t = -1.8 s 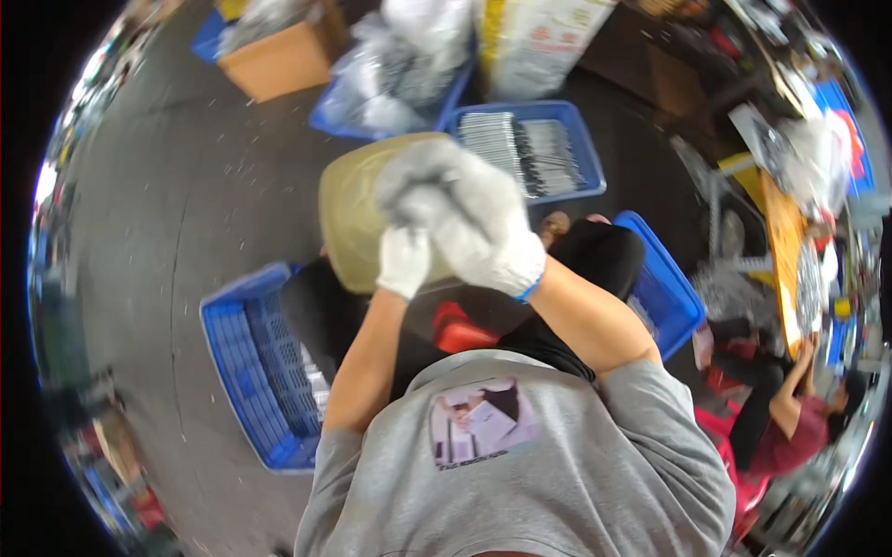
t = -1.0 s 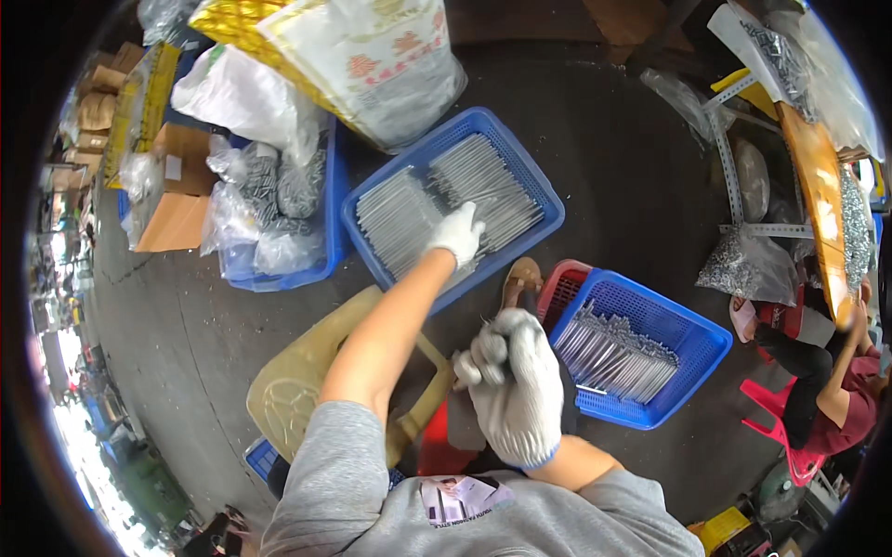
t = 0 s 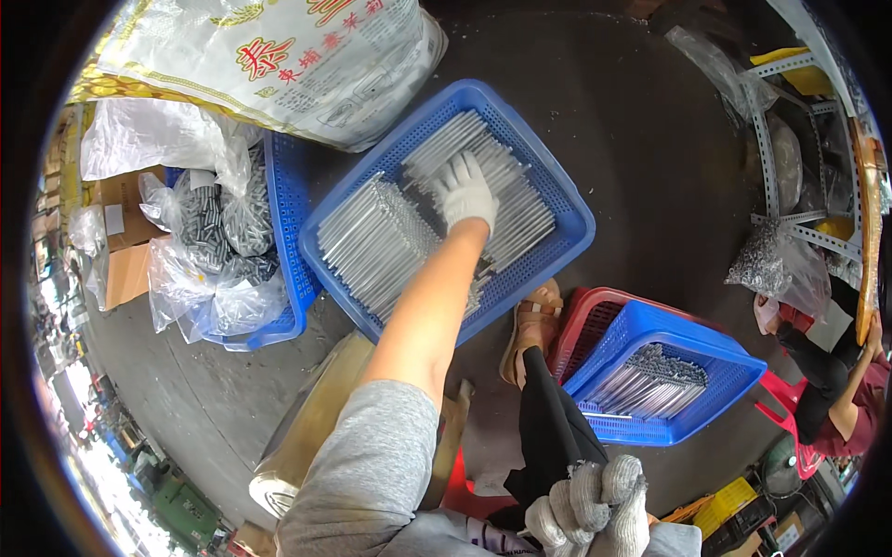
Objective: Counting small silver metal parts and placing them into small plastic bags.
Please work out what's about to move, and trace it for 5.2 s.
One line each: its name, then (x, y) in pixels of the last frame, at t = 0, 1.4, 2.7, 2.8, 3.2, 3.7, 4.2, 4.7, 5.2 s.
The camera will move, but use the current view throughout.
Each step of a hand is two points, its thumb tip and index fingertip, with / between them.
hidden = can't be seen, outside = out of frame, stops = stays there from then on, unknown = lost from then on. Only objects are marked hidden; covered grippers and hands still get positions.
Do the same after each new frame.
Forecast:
bundle of silver metal tubes: hidden hidden (342, 435) (349, 440) (320, 467) outside (324, 540) (331, 545) (338, 548)
left hand: (498, 198)/(472, 154) outside (348, 434)/(348, 428) (351, 437)/(351, 431) (324, 469)/(326, 465) outside (343, 543)/(331, 537) (349, 547)/(335, 543) (353, 550)/(337, 546)
right hand: (635, 481)/(620, 497) (389, 493)/(374, 476) (391, 524)/(391, 514) (390, 525)/(389, 515) (381, 517)/(371, 510) (362, 537)/(366, 527) outside outside outside

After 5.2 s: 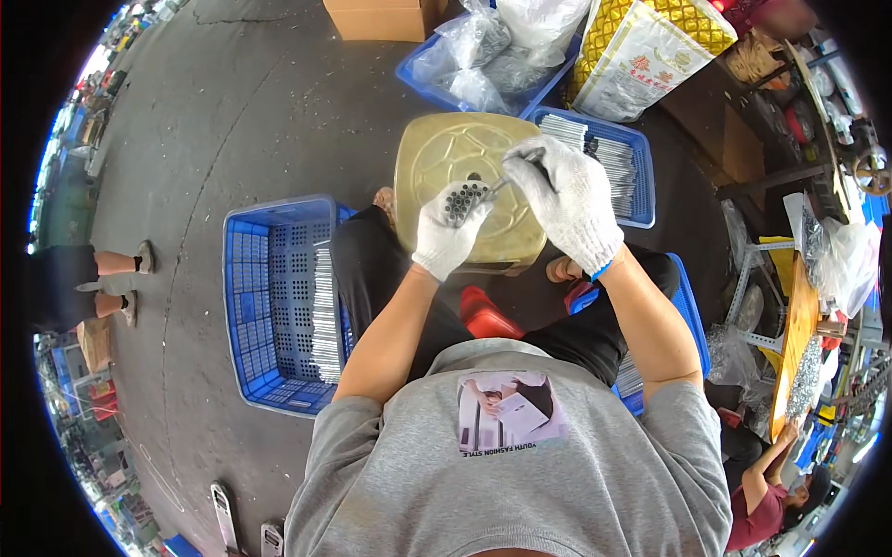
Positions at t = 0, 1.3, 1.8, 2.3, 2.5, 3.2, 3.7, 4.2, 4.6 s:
metal pin tool: (513, 173) (503, 167) (505, 165) (515, 155) (515, 163) (509, 155) (505, 163) (530, 157) hidden
right hand: (514, 171)/(519, 163) (503, 176)/(504, 162) (506, 176)/(506, 164) (515, 156)/(518, 147) (518, 157)/(522, 148) (503, 158)/(509, 149) (507, 155)/(508, 152) (537, 145)/(528, 130) (488, 200)/(478, 179)

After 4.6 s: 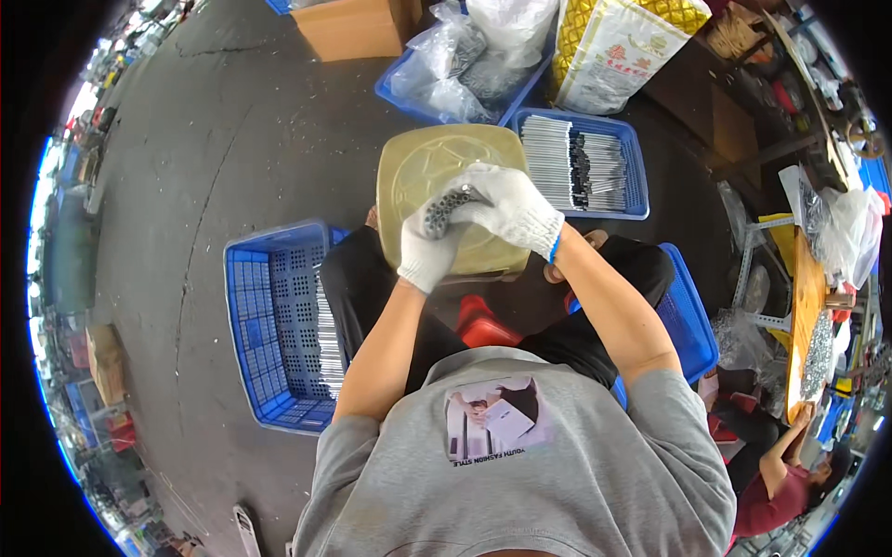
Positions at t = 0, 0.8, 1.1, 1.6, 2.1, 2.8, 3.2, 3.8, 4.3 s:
bundle of silver metal tubes: (446, 212) (415, 225) (405, 231) (402, 245) (444, 232) (458, 222) (461, 221) stops
metal pin tool: hidden hidden hidden hidden (537, 162) (492, 187) (481, 199) (492, 185) (479, 190)
handful of silver metal tubes: hidden (522, 170) (620, 180) hidden hidden hidden hidden hidden hidden
left hand: (464, 223)/(468, 206) (445, 221)/(445, 214) (439, 224)/(435, 218) (429, 244)/(425, 231) (467, 234)/(467, 216) (476, 227)/(472, 213) stops
right hand: (465, 215)/(453, 195) (546, 150)/(542, 136) (645, 173)/(640, 172) (627, 193)/(629, 198) (558, 142)/(542, 148) (500, 178)/(502, 174) (482, 195)/(478, 182) (498, 179)/(496, 174) (483, 189)/(480, 180)

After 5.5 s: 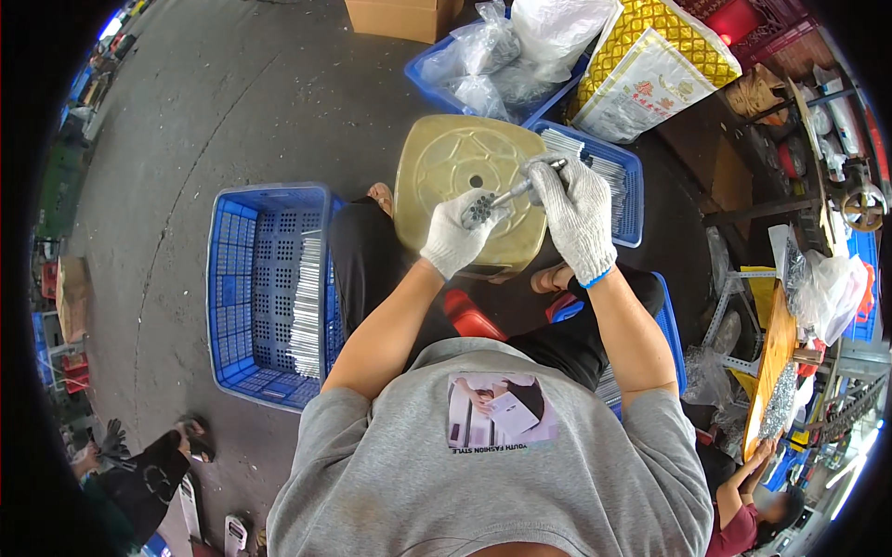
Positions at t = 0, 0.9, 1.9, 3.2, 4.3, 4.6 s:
bundle of silver metal tubes: (479, 212) (478, 212) (457, 217) (426, 235) (464, 219) (468, 218)
metal pin tool: (523, 187) hidden hidden hidden (518, 189) (508, 197)
small bunch of silver metal tubes: hidden hidden (502, 206) (620, 204) hidden hidden
left hand: (498, 218)/(495, 203) (500, 220)/(497, 206) (468, 227)/(479, 205) (439, 232)/(441, 219) (483, 223)/(491, 209) (487, 221)/(492, 207)
right hand: (534, 179)/(536, 174) (528, 189)/(518, 180) (506, 214)/(498, 192) (629, 200)/(624, 206) (531, 178)/(531, 173) (518, 192)/(515, 179)

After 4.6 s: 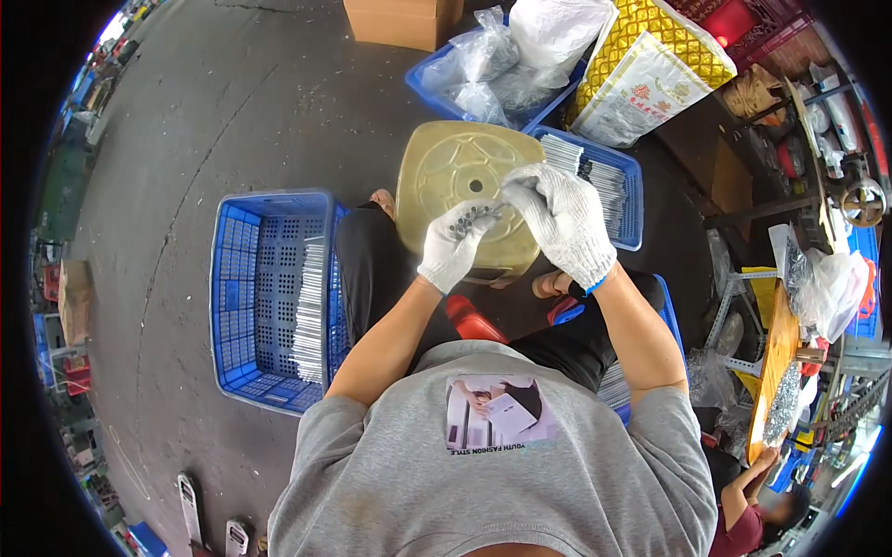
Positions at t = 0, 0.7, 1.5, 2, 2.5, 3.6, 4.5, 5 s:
right hand: (516, 194)/(512, 182) (525, 189)/(524, 182) (512, 199)/(514, 181) (518, 184)/(523, 176) (496, 192)/(500, 179) (489, 203)/(492, 188) (517, 198)/(521, 194) (502, 214)/(503, 202)

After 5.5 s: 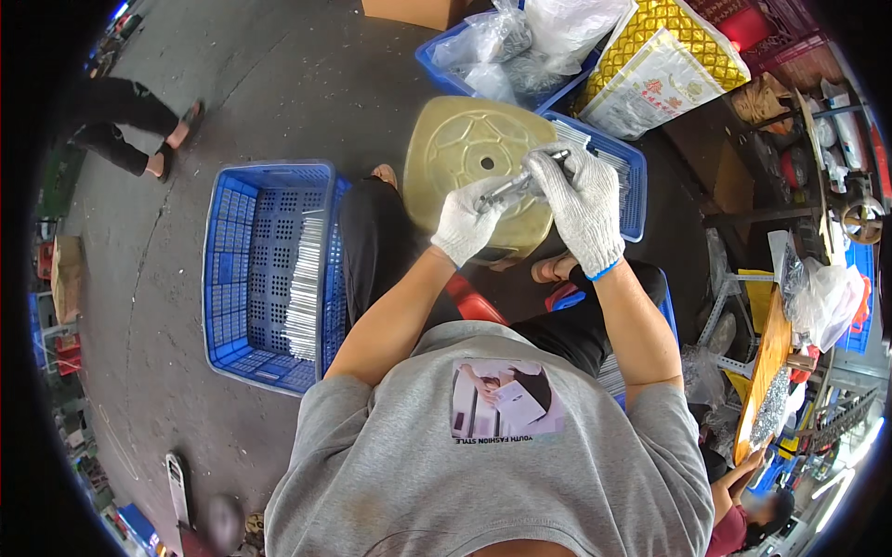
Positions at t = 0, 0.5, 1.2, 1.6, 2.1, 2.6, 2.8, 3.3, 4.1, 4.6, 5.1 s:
bundle of silver metal tubes: (489, 201) (492, 201) (485, 200) (481, 200) (480, 192) (469, 192) (469, 182) (457, 184) (455, 177) (471, 188) (476, 188)
metal pin tool: (523, 177) (521, 182) hidden hidden hidden hidden hidden hidden hidden hidden (660, 197)
pair of silver metal tubes: hidden hidden hidden hidden hidden (673, 176) (719, 274) (609, 361) hidden hidden hidden
left hand: (506, 205)/(513, 186) (504, 207)/(510, 188) (499, 209)/(507, 196) (498, 210)/(504, 198) (507, 204)/(508, 193) (499, 200)/(506, 188) (490, 187)/(497, 177) (476, 181)/(478, 169) (472, 175)/(472, 164) (492, 193)/(494, 183) (499, 197)/(503, 183)
right hand: (534, 171)/(537, 164) (527, 175)/(523, 166) (518, 199)/(499, 180) (513, 199)/(490, 183) (524, 188)/(506, 166) (718, 190)/(716, 174) (745, 285)/(744, 274) (619, 358)/(618, 357) (555, 347)/(554, 349) (599, 339)/(601, 340) (692, 203)/(676, 193)

